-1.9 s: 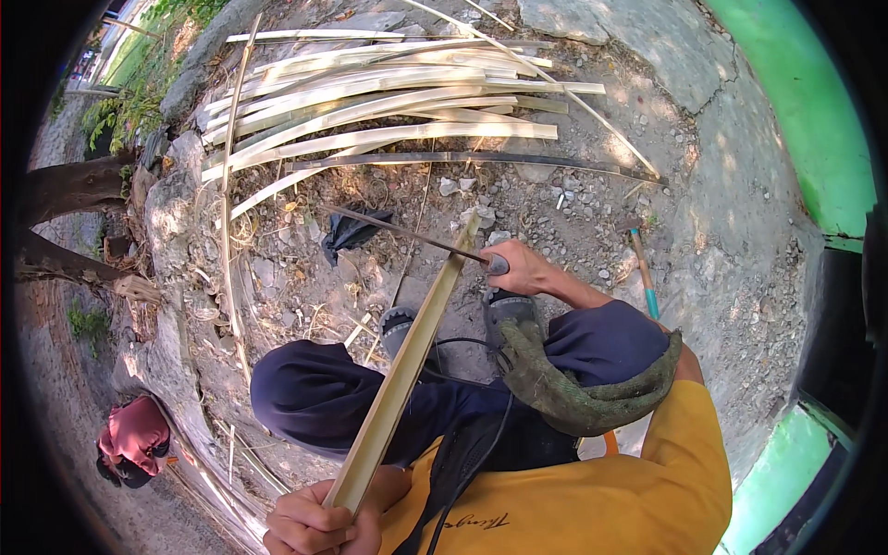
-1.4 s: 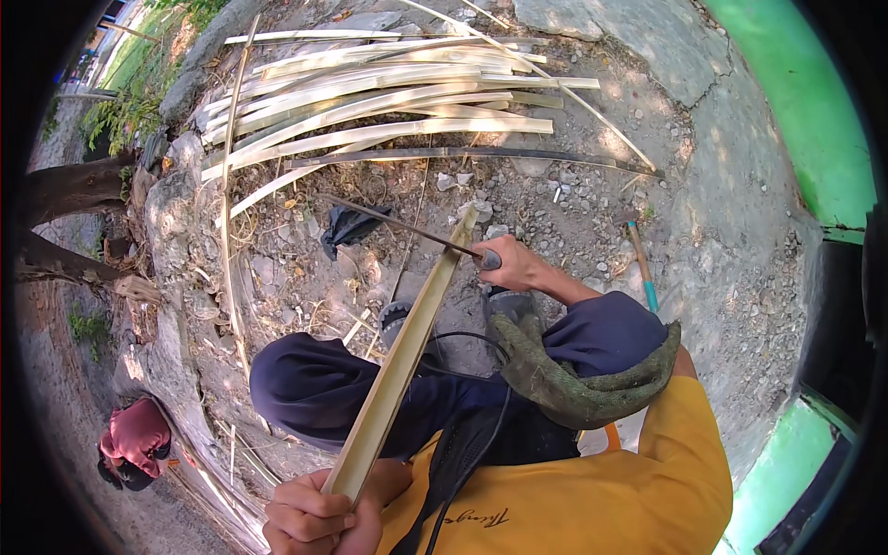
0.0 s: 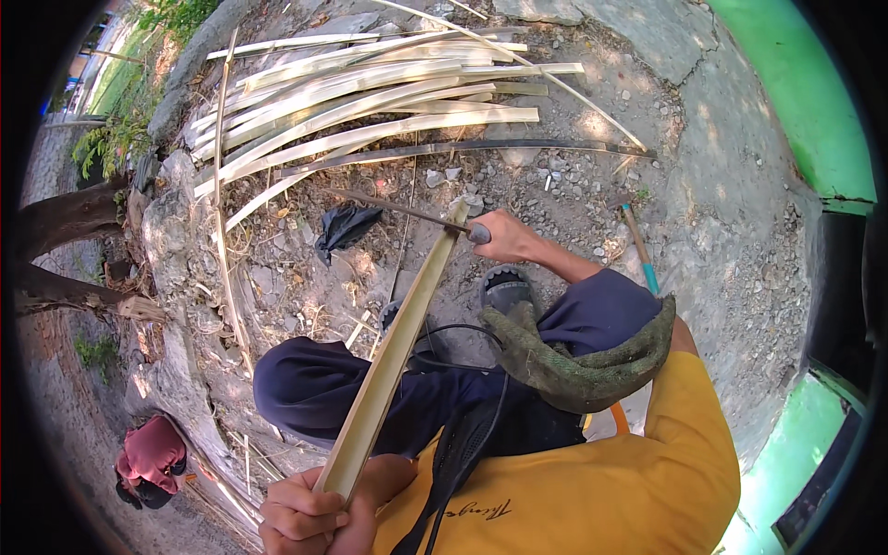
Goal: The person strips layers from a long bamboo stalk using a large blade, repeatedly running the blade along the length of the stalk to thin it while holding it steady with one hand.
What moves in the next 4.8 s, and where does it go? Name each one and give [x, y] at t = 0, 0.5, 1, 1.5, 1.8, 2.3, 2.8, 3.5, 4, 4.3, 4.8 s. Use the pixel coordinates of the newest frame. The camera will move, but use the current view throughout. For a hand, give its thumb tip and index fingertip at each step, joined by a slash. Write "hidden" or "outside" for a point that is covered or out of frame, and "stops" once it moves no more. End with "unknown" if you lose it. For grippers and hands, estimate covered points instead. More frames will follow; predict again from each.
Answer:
long split bamboo strip: [387, 366] [387, 365] [384, 360] [388, 359] [392, 361] [391, 364] [379, 363] [372, 366] stops
machete: [420, 215] [407, 222] [419, 214] [445, 207] [440, 210] [467, 204] [466, 211] [421, 223] [400, 227] [405, 219] [417, 212]
left hand: outside outside outside outside outside outside outside outside/[266, 538] outside/[270, 539] outside/[265, 534] outside/[259, 540]
right hand: [480, 248]/[480, 238] [476, 251]/[477, 242] [479, 253]/[483, 244] [481, 243]/[485, 235] [478, 242]/[479, 233] [483, 228]/[489, 222] [481, 236]/[488, 230] [480, 264]/[484, 252] [471, 262]/[472, 252] [470, 261]/[473, 251] [474, 256]/[477, 247]

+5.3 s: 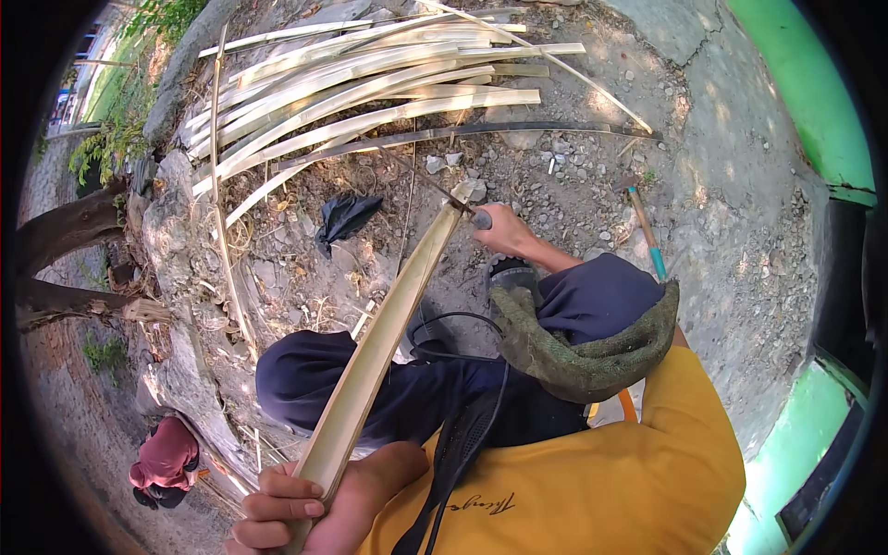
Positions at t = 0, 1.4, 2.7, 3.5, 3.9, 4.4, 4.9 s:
long split bamboo strip: [366, 365] [325, 350] [349, 368] [349, 367] [351, 368] [358, 370] [360, 368]
machete: [444, 193] [430, 172] [447, 198] [429, 202] [395, 210] [402, 199] [436, 192]
left hand: outside/[268, 546] [184, 511]/[206, 496] [227, 545]/[256, 521] [234, 552]/[260, 525] [238, 554]/[267, 531] outside/[274, 535] outside/[272, 534]
right hand: [474, 232]/[480, 225] [470, 221]/[475, 217] [472, 235]/[479, 228] [468, 240]/[472, 231] [462, 248]/[461, 236] [462, 241]/[467, 234] [469, 235]/[477, 230]

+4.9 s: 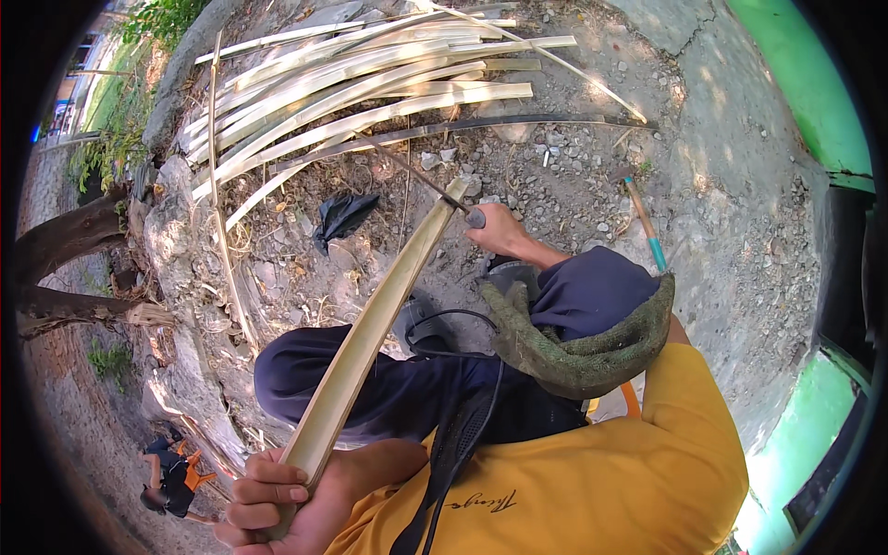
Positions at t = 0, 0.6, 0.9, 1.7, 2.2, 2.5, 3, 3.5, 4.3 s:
long split bamboo strip: [354, 358] [351, 355] [346, 359] [341, 351] [296, 339] [278, 331] [279, 321] [264, 325] [230, 266]
machete: [434, 187] [425, 181] [450, 189] [463, 188] [459, 187] [432, 170] [462, 188] [469, 181] [502, 163]
left hand: [237, 551]/[264, 523] [233, 549]/[262, 524] [231, 544]/[262, 519] [211, 527]/[244, 507] [160, 459]/[189, 448] [148, 430]/[178, 426] [147, 420]/[177, 413] [151, 408]/[170, 403] [99, 386]/[113, 391]
right hand: [468, 230]/[476, 225] [470, 231]/[479, 230] [470, 222]/[479, 217] [474, 214]/[479, 210] [474, 209]/[477, 207] [473, 210]/[476, 208] [476, 211]/[480, 209] [477, 207]/[480, 205] [537, 199]/[541, 182]

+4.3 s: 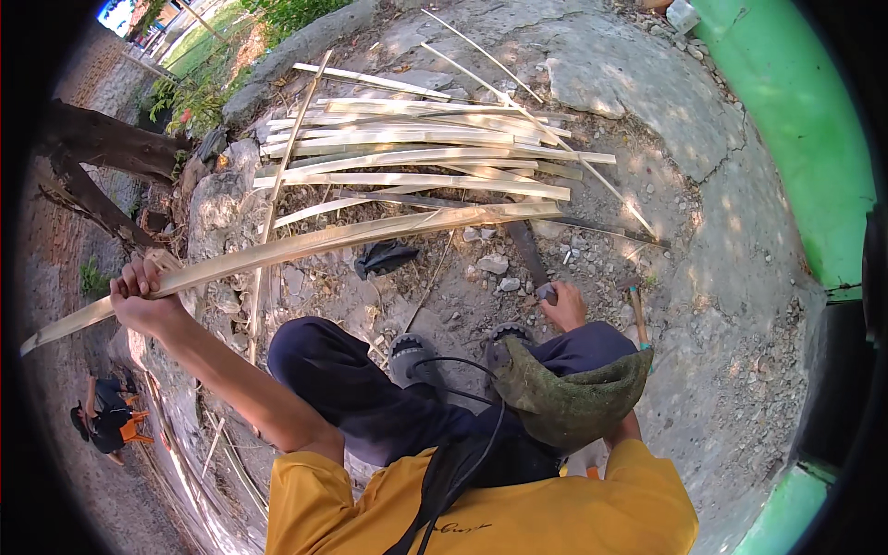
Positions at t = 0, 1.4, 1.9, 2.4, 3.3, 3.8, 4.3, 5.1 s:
long split bamboo strip: [284, 250] [518, 87] [501, 122] [494, 133] [488, 141] [461, 150] [457, 141] [465, 153]
machete: [529, 254] [513, 241] [513, 241] [513, 241] [513, 241] [521, 246] [527, 247] [426, 284]
left hand: [114, 276]/[126, 289] [543, 290]/[538, 272] [537, 299]/[537, 295] [532, 302]/[525, 300] [522, 292]/[522, 298] [480, 284]/[477, 295] [470, 291]/[459, 290] [486, 306]/[484, 304]
right hand: [550, 292]/[557, 278] [555, 216]/[543, 215] [536, 223]/[518, 228] [528, 235]/[505, 240] [512, 235]/[493, 248] [535, 294]/[551, 276] [549, 305]/[560, 290] [508, 300]/[509, 286]

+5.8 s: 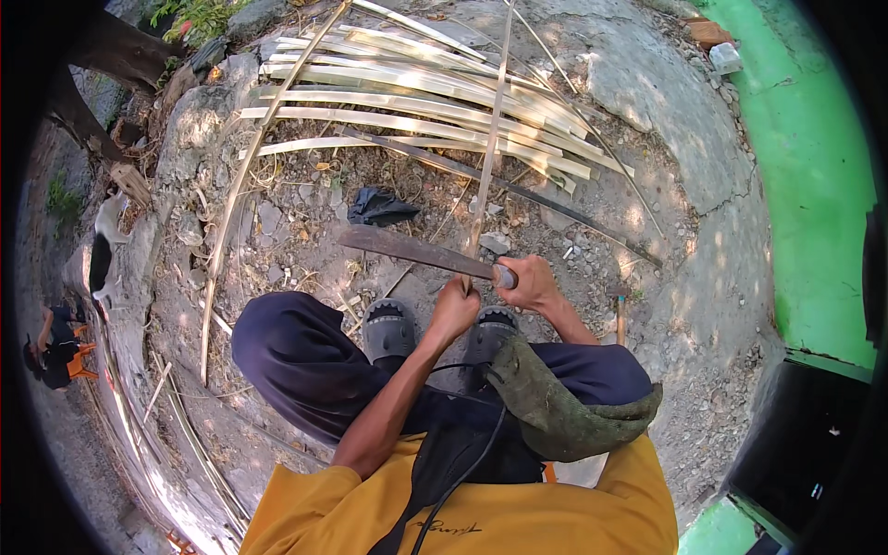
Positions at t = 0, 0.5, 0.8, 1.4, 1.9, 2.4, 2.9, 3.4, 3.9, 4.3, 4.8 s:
long split bamboo strip: [495, 122] [496, 120] [494, 121] [499, 125] [499, 127] [495, 120] [494, 120] [487, 119] [484, 132] [491, 141] [483, 141]
machete: [427, 254] [426, 247] [426, 236] [445, 206] [444, 180] [444, 187] [438, 186] [425, 206] [435, 178] [464, 121] [455, 126]
left hand: [473, 285]/[468, 289] [475, 283]/[473, 286] [475, 283]/[471, 287] [480, 286]/[477, 289] [482, 292]/[477, 296] [478, 293]/[471, 297] [469, 294]/[464, 299] [464, 297]/[460, 302] [464, 314]/[461, 319] [472, 323]/[462, 325] [454, 315]/[448, 332]
right hand: [498, 279]/[502, 268] [498, 277]/[500, 269] [497, 270]/[502, 263] [505, 251]/[510, 244] [506, 233]/[507, 226] [504, 232]/[507, 225] [497, 230]/[502, 224] [496, 232]/[498, 227] [499, 214]/[503, 210] [509, 176]/[511, 170] [502, 174]/[506, 170]

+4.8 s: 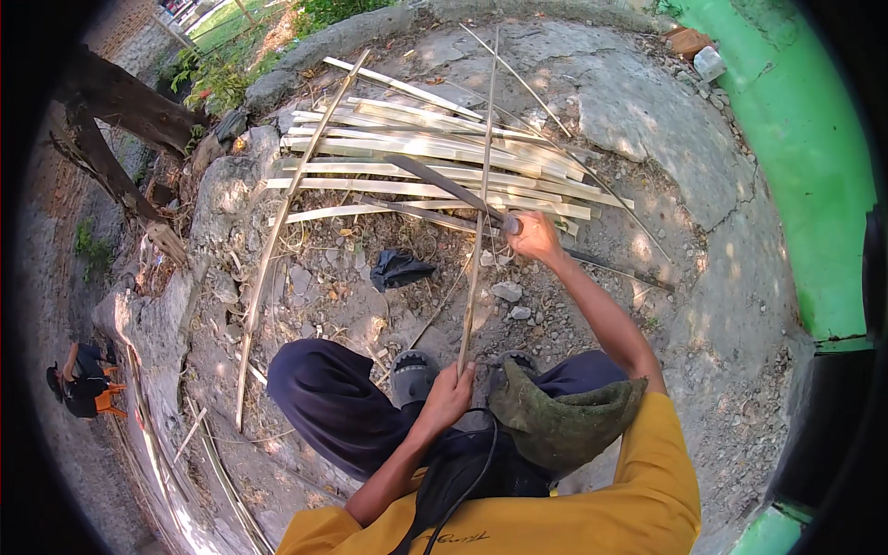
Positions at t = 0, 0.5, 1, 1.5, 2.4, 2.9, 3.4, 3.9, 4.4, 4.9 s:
long split bamboo strip: [483, 201] [469, 188] [478, 197] [499, 204] [488, 208] [492, 209] [486, 207] stops
machete: [457, 190] [491, 146] [537, 160] [513, 172] [442, 301] [449, 290] [432, 308] [427, 317] [440, 271] [434, 263]
left hand: [470, 360]/[466, 377] [450, 368]/[452, 364] [461, 378]/[464, 342] [490, 378]/[491, 344] [484, 351]/[497, 352] [483, 360]/[487, 357] [476, 357]/[483, 355] stops
right hand: [506, 228]/[510, 224] [513, 199]/[520, 200] [530, 230]/[539, 240] [497, 246]/[515, 248] [527, 329]/[528, 311] [523, 325]/[524, 312] [511, 330]/[515, 318] [507, 328]/[508, 317] [509, 301]/[512, 292] [503, 297]/[505, 287]

